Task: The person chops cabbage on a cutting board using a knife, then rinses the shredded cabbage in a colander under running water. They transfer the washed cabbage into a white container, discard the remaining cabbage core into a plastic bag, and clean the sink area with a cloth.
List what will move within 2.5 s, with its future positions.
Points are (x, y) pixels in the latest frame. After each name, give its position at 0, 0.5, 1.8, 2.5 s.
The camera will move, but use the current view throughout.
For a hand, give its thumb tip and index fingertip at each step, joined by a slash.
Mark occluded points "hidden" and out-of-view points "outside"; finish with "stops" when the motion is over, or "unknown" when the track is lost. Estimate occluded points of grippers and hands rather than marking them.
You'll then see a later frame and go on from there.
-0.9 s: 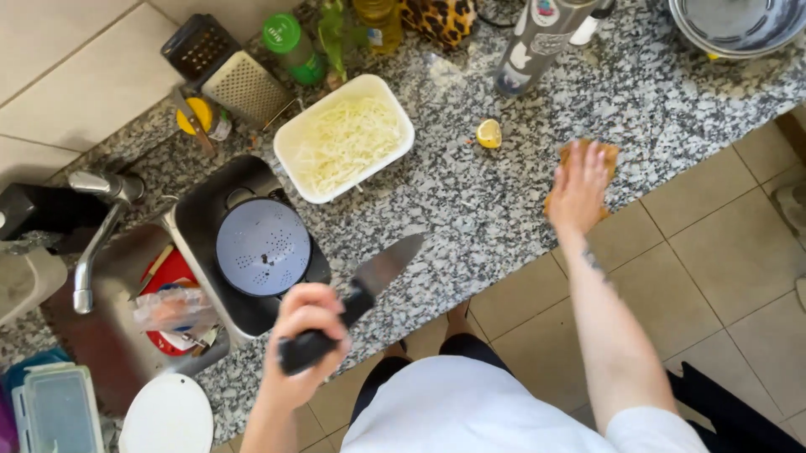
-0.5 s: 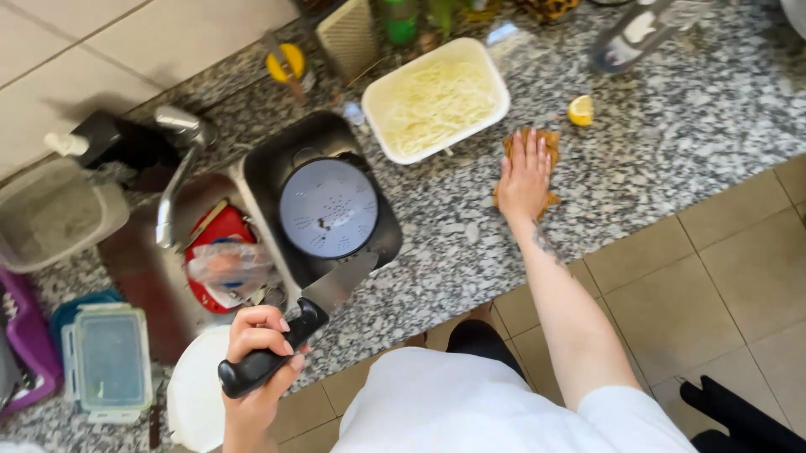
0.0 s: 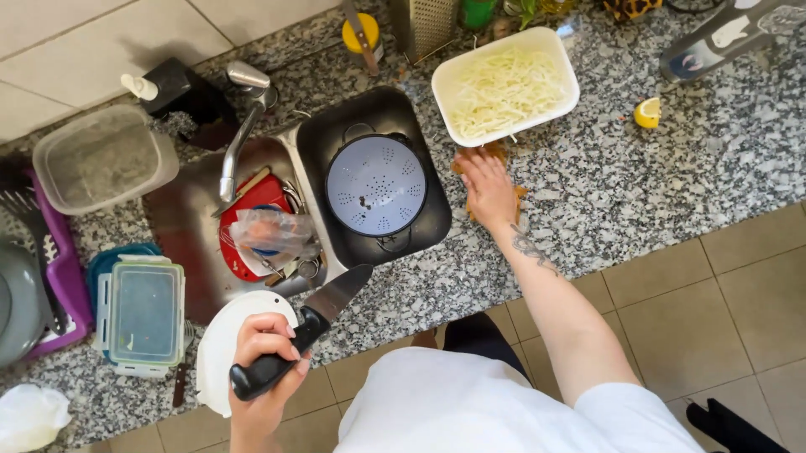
large black-handled kitchen knife: (309, 325) (269, 365) (210, 401) (184, 419)
orange-brown cleaning cloth: (486, 180) (444, 260) (343, 302) (415, 327)
left hand: (307, 356)/(295, 358) (270, 399)/(257, 401) (216, 434)/(197, 442) (193, 445)/outside
right hand: (462, 176)/(456, 158) (431, 270)/(407, 246) (345, 309)/(303, 294) (414, 350)/(392, 365)

